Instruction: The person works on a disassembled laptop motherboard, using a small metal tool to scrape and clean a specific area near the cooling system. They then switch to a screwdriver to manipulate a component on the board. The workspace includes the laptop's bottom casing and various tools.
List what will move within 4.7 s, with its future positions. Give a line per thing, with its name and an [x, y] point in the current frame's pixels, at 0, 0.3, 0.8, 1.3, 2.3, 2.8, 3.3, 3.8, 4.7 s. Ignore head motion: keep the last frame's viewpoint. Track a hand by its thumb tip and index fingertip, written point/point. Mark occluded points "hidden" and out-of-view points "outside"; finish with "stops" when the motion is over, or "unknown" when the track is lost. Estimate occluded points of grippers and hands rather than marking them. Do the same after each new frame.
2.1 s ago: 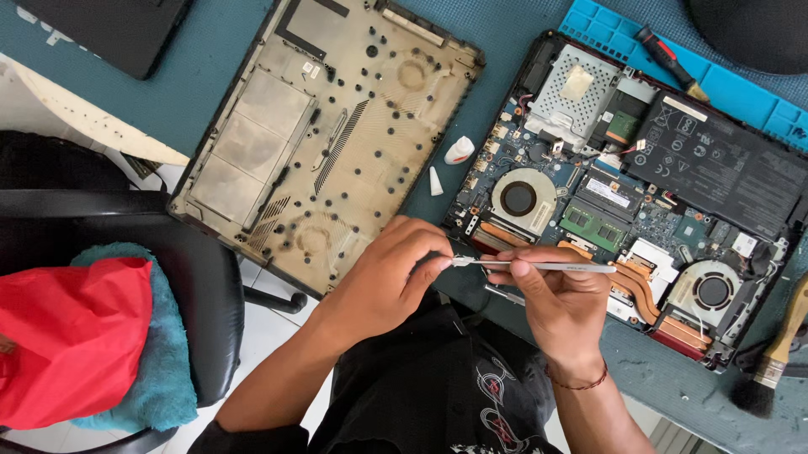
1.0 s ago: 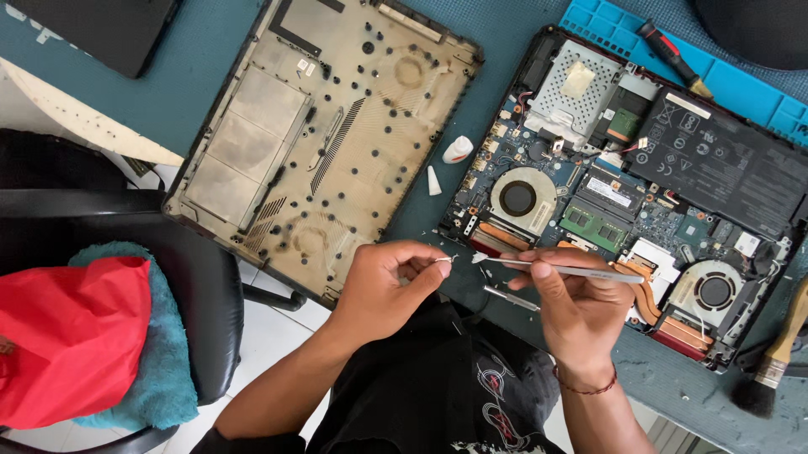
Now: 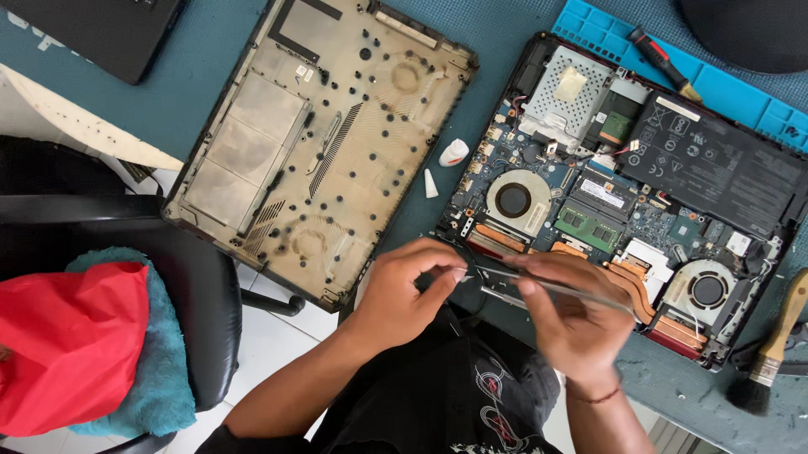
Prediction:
metal tweezers: [555, 288] [550, 293] [547, 288] [546, 286] [514, 274] [498, 292] [514, 264] [499, 279] [506, 269]
left hand: [459, 270]/[466, 269] [461, 274]/[468, 266] [466, 282]/[472, 275] [462, 277]/[470, 271] [464, 267]/[470, 264] [457, 267]/[468, 266] [456, 258]/[466, 251] [457, 272]/[464, 266] [461, 274]/[467, 265]
right hand: [517, 282]/[528, 270] [515, 290]/[519, 283] [518, 285]/[514, 288] [515, 288]/[514, 285] [475, 267]/[474, 265] [477, 268]/[467, 270] [477, 266]/[476, 264] [471, 267]/[466, 264] [471, 277]/[471, 272]

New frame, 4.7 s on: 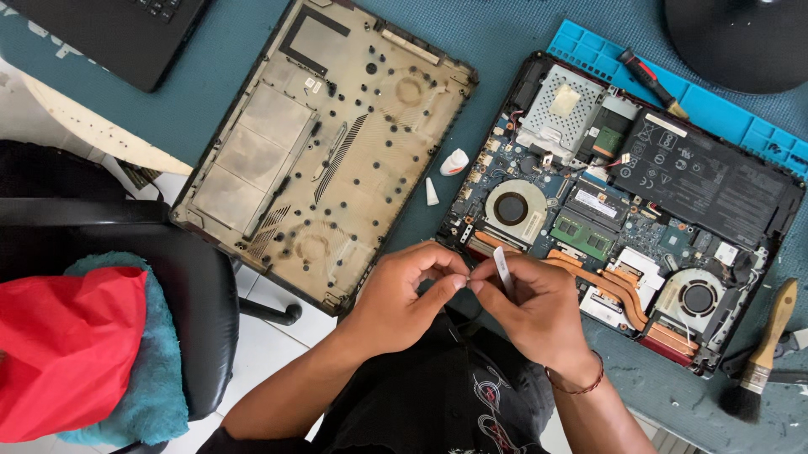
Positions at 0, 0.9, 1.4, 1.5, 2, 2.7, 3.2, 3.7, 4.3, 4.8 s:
metal tweezers: [505, 274] [500, 269] [500, 271] [501, 271] [497, 270] [500, 279] [488, 288] [487, 288] [505, 266] [587, 210]
left hand: [462, 276]/[468, 268] [459, 278]/[464, 272] [461, 293]/[464, 277] [461, 294]/[464, 279] [456, 282]/[470, 284] [456, 288]/[460, 288] [455, 295]/[457, 296] [451, 296]/[455, 300] [446, 283]/[443, 285] [440, 206]/[442, 217]
right hand: [471, 281]/[471, 276] [465, 286]/[467, 275] [470, 287]/[470, 281] [471, 286]/[471, 280] [471, 292]/[463, 299] [472, 290]/[477, 305] [468, 294]/[503, 312] [467, 299]/[482, 316] [484, 284]/[482, 285] [573, 220]/[567, 185]

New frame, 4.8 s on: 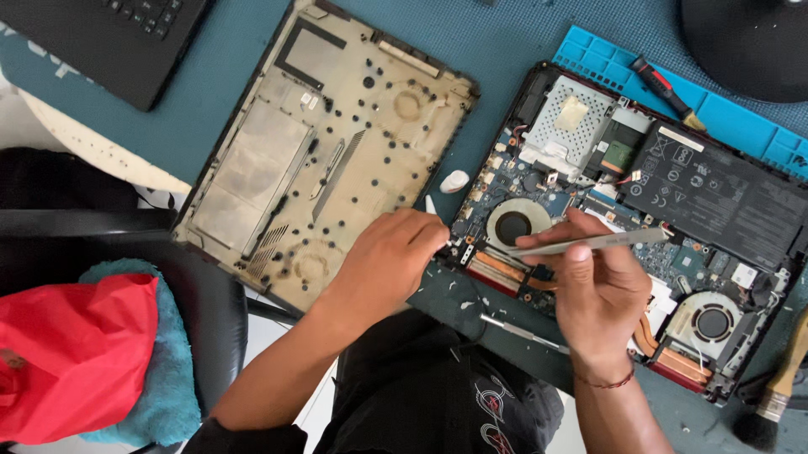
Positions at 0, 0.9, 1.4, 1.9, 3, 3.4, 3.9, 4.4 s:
metal tweezers: [590, 242] [524, 270] [520, 266] [514, 269] [521, 258] [517, 262] stops
left hand: [436, 233]/[439, 242] [442, 231]/[452, 234] [439, 236]/[447, 241] [433, 234]/[448, 243] [448, 242]/[448, 248] stops
right hand: [574, 252]/[568, 214] [490, 266]/[496, 252] [491, 262]/[493, 256] [487, 261]/[489, 258] [495, 251]/[502, 251] [487, 256]/[494, 254] stops

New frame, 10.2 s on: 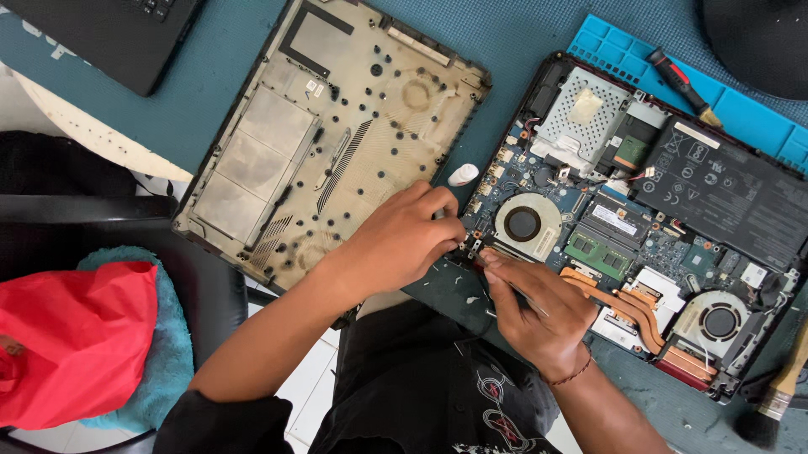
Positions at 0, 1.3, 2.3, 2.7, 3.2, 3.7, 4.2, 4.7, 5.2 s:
metal tweezers: [515, 288] [515, 302] [507, 312] stops
small white glue bottle: [463, 174] [463, 174] [463, 174] [463, 174] [471, 202] [460, 215] stops
left hand: [454, 242]/[453, 243] [454, 241]/[455, 245] [451, 242]/[457, 240] [469, 199]/[458, 145] [463, 175]/[461, 182] [453, 188]/[456, 195] [475, 205]/[456, 200] [468, 204]/[462, 200] [440, 196]/[452, 192]
right hand: [486, 268]/[490, 268] [481, 270]/[484, 268] [479, 282]/[480, 281] stops

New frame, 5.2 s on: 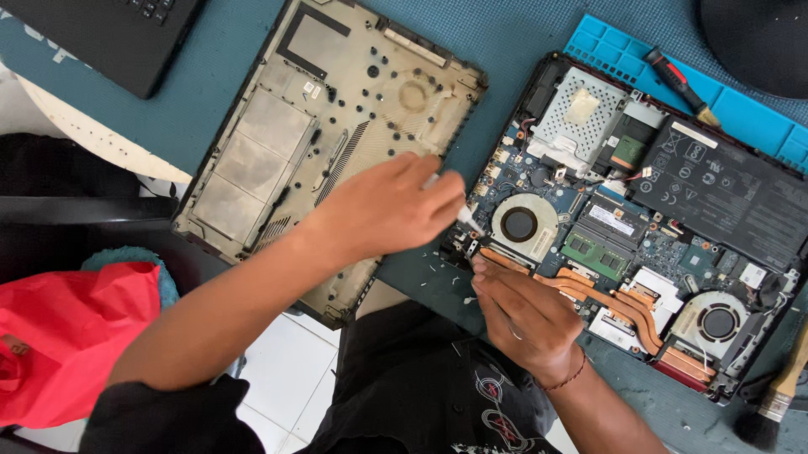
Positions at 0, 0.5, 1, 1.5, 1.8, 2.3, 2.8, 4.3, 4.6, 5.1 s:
metal tweezers: [502, 314] [506, 310] [511, 293] [511, 289] [513, 287] [510, 288] [515, 278] [534, 334] [455, 322] [418, 278]
small white glue bottle: [460, 211] [455, 164] [458, 174] stops
left hand: [435, 196]/[447, 192] [460, 178]/[444, 172] [460, 187]/[459, 132] [421, 211]/[436, 207] [425, 249]/[446, 243] [429, 251]/[448, 243] [422, 258]/[443, 240] [427, 279]/[431, 281] [455, 325]/[462, 312] [405, 273]/[400, 273]
right hand: [476, 280]/[478, 284] [478, 284]/[478, 279] [485, 277]/[483, 272] [484, 269]/[488, 269] [486, 270]/[489, 268] [481, 270]/[484, 267] [489, 266]/[491, 263] [518, 333]/[530, 295] [460, 337]/[471, 329] [516, 328]/[524, 325]

